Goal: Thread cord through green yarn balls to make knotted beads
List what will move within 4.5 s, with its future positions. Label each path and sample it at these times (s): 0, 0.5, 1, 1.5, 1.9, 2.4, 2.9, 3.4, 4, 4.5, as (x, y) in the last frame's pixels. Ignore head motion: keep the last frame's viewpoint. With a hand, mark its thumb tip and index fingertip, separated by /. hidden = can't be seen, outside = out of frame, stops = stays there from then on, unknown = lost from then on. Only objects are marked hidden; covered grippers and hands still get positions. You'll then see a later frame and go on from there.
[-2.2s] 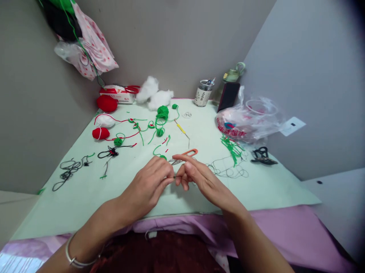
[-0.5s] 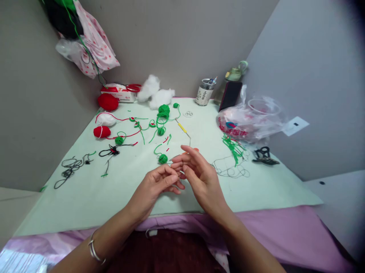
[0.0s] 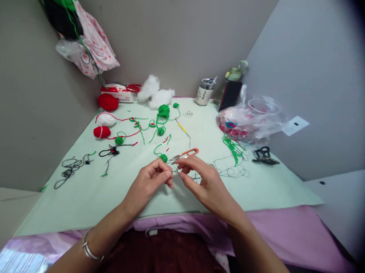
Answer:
left hand: (173, 171)/(170, 178) (162, 162)/(163, 161) (172, 169)/(172, 166) (171, 167)/(170, 170) (168, 165)/(168, 167) (173, 169)/(171, 172) (168, 165)/(167, 171) (164, 165)/(166, 162) (169, 169)/(168, 174) (170, 171)/(169, 176)
right hand: (181, 174)/(175, 166) (180, 168)/(180, 175) (180, 169)/(179, 176) (178, 171)/(177, 176) (179, 170)/(178, 176) (180, 170)/(179, 175) (179, 171)/(178, 176) (180, 170)/(180, 175) (174, 175)/(174, 175) (183, 164)/(181, 168)

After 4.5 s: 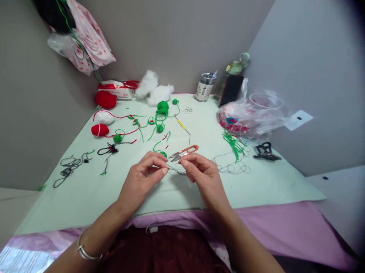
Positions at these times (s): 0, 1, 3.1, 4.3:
long thin black cord: (176, 170) (171, 170) (173, 167) (171, 153)
left hand: (169, 168)/(168, 173) (168, 171)/(170, 174) (113, 137)/(115, 128) (100, 135)/(97, 132)
right hand: (182, 161)/(180, 166) (174, 168)/(172, 175) (216, 158)/(212, 168) (229, 156)/(226, 165)

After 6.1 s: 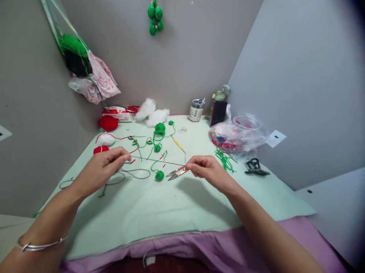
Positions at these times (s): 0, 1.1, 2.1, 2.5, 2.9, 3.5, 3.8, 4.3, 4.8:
long thin black cord: (157, 161) (154, 164) (150, 169) (150, 169) (159, 163) (162, 162) (162, 162) (164, 163) (164, 160)
metal sewing needle: hidden hidden hidden hidden (168, 148) (164, 160) stops
left hand: (134, 160)/(132, 167) (163, 154)/(169, 160) (166, 159)/(171, 166) (164, 158)/(171, 163) (161, 161)/(168, 157) (163, 164)/(170, 158) (163, 164)/(169, 157) (164, 165)/(170, 158) (161, 165)/(169, 152)

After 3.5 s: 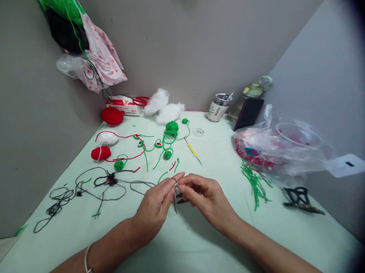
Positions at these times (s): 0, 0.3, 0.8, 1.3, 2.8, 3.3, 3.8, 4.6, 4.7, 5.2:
long thin black cord: (174, 186) (175, 186) (177, 185) (177, 182) (175, 180) (174, 180) (178, 173) (198, 155) (200, 157) (206, 167)
metal sewing needle: (177, 185) (178, 185) (179, 185) (179, 185) (178, 181) (177, 182) (187, 171) (256, 138) (260, 140) hidden
left hand: (176, 189)/(185, 177) (176, 188)/(184, 175) (176, 190)/(185, 176) (173, 189)/(185, 172) (175, 182)/(173, 182) (176, 181)/(172, 180) (171, 176)/(167, 185) (148, 171)/(143, 176) (149, 173)/(145, 177) (153, 176)/(149, 179)
right hand: (179, 187)/(177, 194) (179, 188)/(178, 194) (181, 186)/(179, 194) (182, 186)/(180, 192) (183, 185)/(179, 189) (182, 186)/(179, 190) (192, 177)/(189, 180) (261, 141)/(265, 141) (267, 140)/(274, 141) (278, 140)/(295, 145)

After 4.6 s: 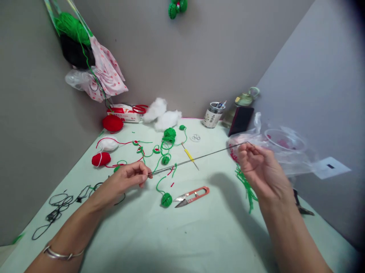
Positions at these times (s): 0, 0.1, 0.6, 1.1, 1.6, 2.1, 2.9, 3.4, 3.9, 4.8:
long thin black cord: (194, 159) (196, 161) (201, 171) (204, 161) (200, 169) (185, 168) (194, 164) (198, 171) (196, 175) (195, 174)
metal sewing needle: (245, 143) (249, 145) hidden hidden hidden (212, 162) hidden hidden hidden hidden
left hand: (147, 176)/(143, 180) (148, 177)/(145, 181) (152, 180)/(148, 183) (127, 167)/(131, 166) (140, 164)/(138, 169) (166, 174)/(163, 182) (165, 173)/(163, 180) (175, 179)/(172, 191) (176, 179)/(174, 188) (176, 190)/(168, 191)
right hand: (250, 146)/(253, 146) (255, 146)/(261, 146) (264, 145)/(278, 149) (286, 147)/(295, 149) (269, 143)/(273, 139) (204, 163)/(202, 175) (217, 153)/(214, 155) (183, 183)/(180, 194) (174, 196)/(170, 202) (178, 187)/(180, 201)

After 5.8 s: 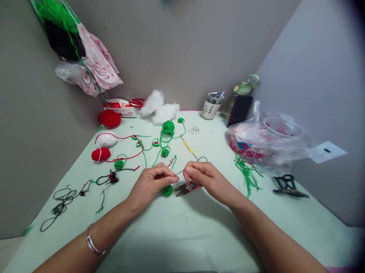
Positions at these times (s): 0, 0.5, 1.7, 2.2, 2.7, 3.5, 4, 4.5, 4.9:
long thin black cord: (181, 171) (197, 165) (192, 167) (179, 169) (192, 168) (193, 165) (180, 171) (191, 163) (193, 160)
left hand: (178, 177)/(177, 182) (174, 169)/(175, 172) (165, 166)/(156, 170) (164, 170)/(164, 174) (172, 172)/(173, 177) (172, 178)/(165, 182) (159, 165)/(152, 165) (159, 164)/(162, 167) (156, 163)/(156, 161)
right hand: (185, 168)/(187, 183) (173, 183)/(175, 193) (178, 176)/(184, 189) (181, 167)/(184, 180) (172, 190)/(173, 198) (176, 175)/(180, 189) (178, 172)/(183, 186) (191, 118)/(187, 123) (182, 120)/(182, 120)

